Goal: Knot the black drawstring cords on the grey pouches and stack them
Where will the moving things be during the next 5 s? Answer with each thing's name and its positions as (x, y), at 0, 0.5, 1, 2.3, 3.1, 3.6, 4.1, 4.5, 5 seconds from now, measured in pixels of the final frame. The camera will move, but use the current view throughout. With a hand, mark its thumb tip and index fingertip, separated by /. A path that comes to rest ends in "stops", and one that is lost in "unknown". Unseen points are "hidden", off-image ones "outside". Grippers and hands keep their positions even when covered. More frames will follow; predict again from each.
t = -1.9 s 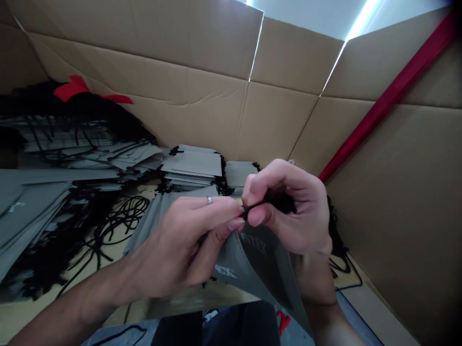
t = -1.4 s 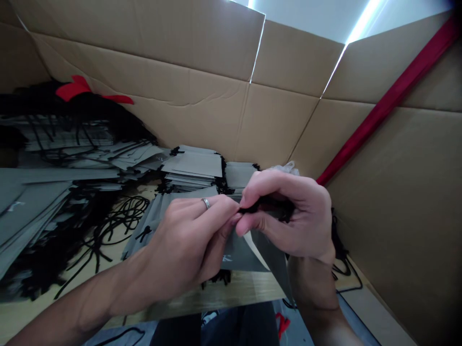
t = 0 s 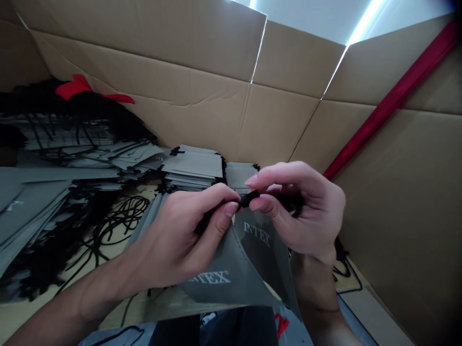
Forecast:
grey INTEX drawstring pouch: (225, 270) (225, 276) (227, 281) (206, 288) (187, 294) (174, 278) (184, 271) (217, 252) (236, 260)
grey INTEX drawstring pouch: (266, 248) (265, 249) (276, 254) (265, 237) (244, 237) (262, 262) (270, 255) (284, 250) (273, 233)
left hand: (233, 208)/(240, 216) (237, 219)/(241, 228) (236, 219)/(225, 240) (234, 195)/(237, 203) (235, 199)/(234, 222) (175, 144)/(164, 216) unknown
right hand: (238, 208)/(249, 188) (254, 192)/(249, 205) (252, 231)/(257, 188) (263, 189)/(260, 194) (243, 204)/(277, 186) (227, 223)/(230, 193) (228, 211)/(235, 205) (233, 203)/(239, 197) (238, 198)/(255, 189)

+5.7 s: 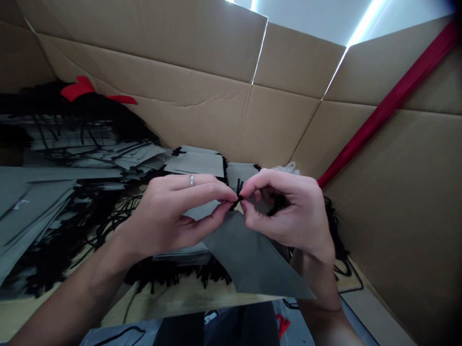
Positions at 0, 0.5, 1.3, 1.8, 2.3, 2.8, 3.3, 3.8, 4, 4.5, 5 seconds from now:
grey INTEX drawstring pouch: (247, 254) (249, 261) (252, 268) (257, 280) (263, 286) (261, 270) (252, 268) (252, 272) (249, 275) (250, 277) (219, 287)
grey INTEX drawstring pouch: hidden hidden hidden hidden hidden hidden hidden hidden hidden (302, 255) (293, 270)
left hand: (226, 204)/(237, 205) (225, 219)/(228, 222) (229, 217)/(232, 222) (229, 211)/(237, 211) (228, 219)/(234, 220) (245, 211)/(245, 185) (241, 214)/(248, 200) (239, 212)/(242, 206) (243, 211)/(221, 189) (245, 208)/(239, 225) (240, 212)/(234, 232)
right hand: (247, 204)/(244, 201) (245, 214)/(239, 212) (247, 212)/(245, 210) (248, 210)/(248, 206) (252, 213)/(254, 213) (243, 196)/(247, 193) (248, 199)/(250, 205) (248, 200)/(254, 207) (238, 218)/(241, 195) (245, 210)/(253, 198) (238, 235)/(252, 215)

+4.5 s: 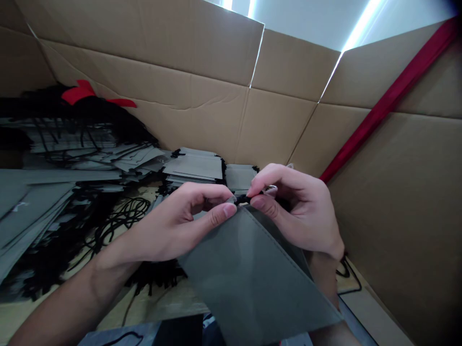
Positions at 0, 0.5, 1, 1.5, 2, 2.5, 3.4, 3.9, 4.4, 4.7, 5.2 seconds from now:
grey INTEX drawstring pouch: (245, 277) (215, 286) (232, 292) (251, 269) (253, 264) (252, 265) (258, 270) (249, 265) (247, 265) (253, 262) (254, 260)
grey INTEX drawstring pouch: (296, 255) (287, 269) (295, 271) (294, 255) hidden hidden hidden (293, 256) (289, 255) (293, 260) (290, 250)
left hand: (242, 209)/(236, 226) (237, 213)/(230, 233) (239, 223)/(240, 228) (234, 206)/(236, 208) (233, 208)/(233, 208) (225, 220)/(235, 220) (236, 211)/(241, 196) (242, 207)/(251, 195) (237, 210)/(247, 200) (236, 210)/(246, 203) (245, 209)/(239, 230)
right hand: (241, 211)/(249, 199) (234, 236)/(248, 216) (228, 241)/(244, 215) (238, 214)/(260, 198) (248, 204)/(248, 201) (247, 213)/(245, 214) (243, 200)/(247, 198) (240, 197)/(251, 199) (233, 206)/(250, 203) (234, 210)/(250, 196) (241, 207)/(255, 193)

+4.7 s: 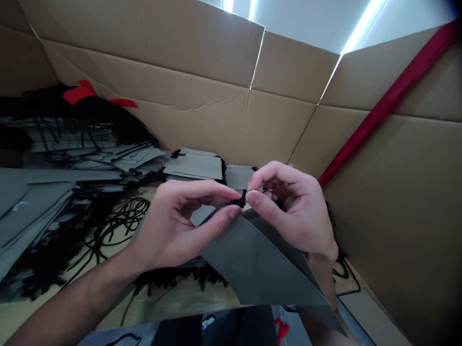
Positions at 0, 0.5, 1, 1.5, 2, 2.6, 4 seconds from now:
grey INTEX drawstring pouch: (253, 261) (253, 259) (229, 284) (250, 268) (234, 272) (239, 281) (241, 266)
grey INTEX drawstring pouch: (292, 259) (289, 250) (284, 258) (290, 257) (288, 261) (285, 267) (286, 258)
left hand: (236, 210)/(246, 203) (245, 209)/(239, 230) (238, 213)/(238, 230) (247, 211)/(240, 225) (239, 219)/(236, 225) (233, 215)/(229, 229) (234, 208)/(241, 213)
right hand: (234, 210)/(250, 196) (241, 207)/(255, 193) (231, 228)/(243, 211) (230, 221)/(240, 209) (218, 243)/(235, 221) (227, 226)/(239, 212) (239, 202)/(244, 197)

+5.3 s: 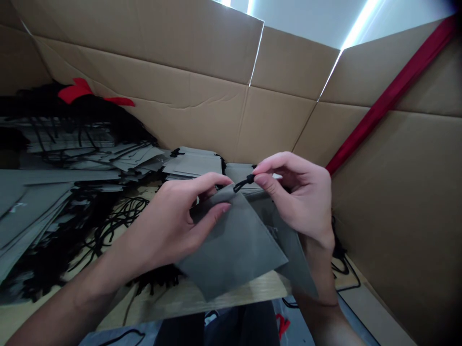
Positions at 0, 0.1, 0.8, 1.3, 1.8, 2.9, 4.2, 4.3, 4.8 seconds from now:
grey INTEX drawstring pouch: (231, 240) (225, 224) (201, 201) (207, 275) (212, 277) (218, 204) (222, 162) (223, 165) (229, 180)
grey INTEX drawstring pouch: (289, 245) (291, 239) (259, 239) (274, 282) (271, 269) (304, 306) (266, 225) (273, 234) (271, 223)
left hand: (226, 203)/(233, 192) (220, 198)/(223, 199) (194, 153)/(175, 184) (235, 200)/(232, 209) (244, 217)/(235, 225) (212, 158)/(210, 173) (176, 199)/(166, 210) (176, 217)/(169, 214) (179, 252)/(180, 222)
right hand: (244, 180)/(251, 176) (254, 174)/(261, 171) (239, 183)/(237, 192) (224, 219)/(237, 230) (221, 207)/(234, 198) (220, 271)/(250, 220) (248, 164)/(258, 175) (250, 164)/(258, 175) (259, 170)/(259, 176)

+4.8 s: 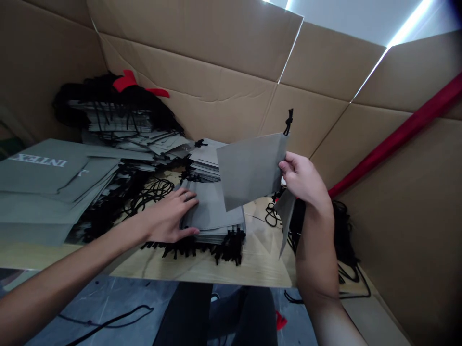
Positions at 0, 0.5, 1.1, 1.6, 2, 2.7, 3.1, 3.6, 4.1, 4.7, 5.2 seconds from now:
grey INTEX drawstring pouch: (251, 170) (254, 215) (239, 231) (222, 222) (218, 189) (211, 204) stops
grey INTEX drawstring pouch: (285, 216) (278, 230) (275, 233) (274, 243) (278, 229) (267, 221) (260, 216) (259, 216) (260, 212) (294, 241) (284, 241)
left hand: (197, 229)/(199, 204) (193, 207)/(190, 185) (196, 185)/(197, 177) (217, 207)/(202, 221) (193, 189)/(182, 205) (202, 184)/(189, 200) (219, 149)/(209, 169) (230, 152)/(218, 169) (233, 156)/(221, 170) (255, 155)/(251, 158) (253, 167)/(253, 187)
right hand: (279, 165)/(279, 171) (244, 195)/(248, 194) (240, 199)/(245, 206) (241, 202)/(248, 191) (239, 183)/(244, 182) (254, 184)/(258, 179) (246, 186)/(250, 180) (247, 186)/(251, 180) (255, 173)/(261, 169) (313, 156)/(318, 181) (281, 173)/(283, 172)

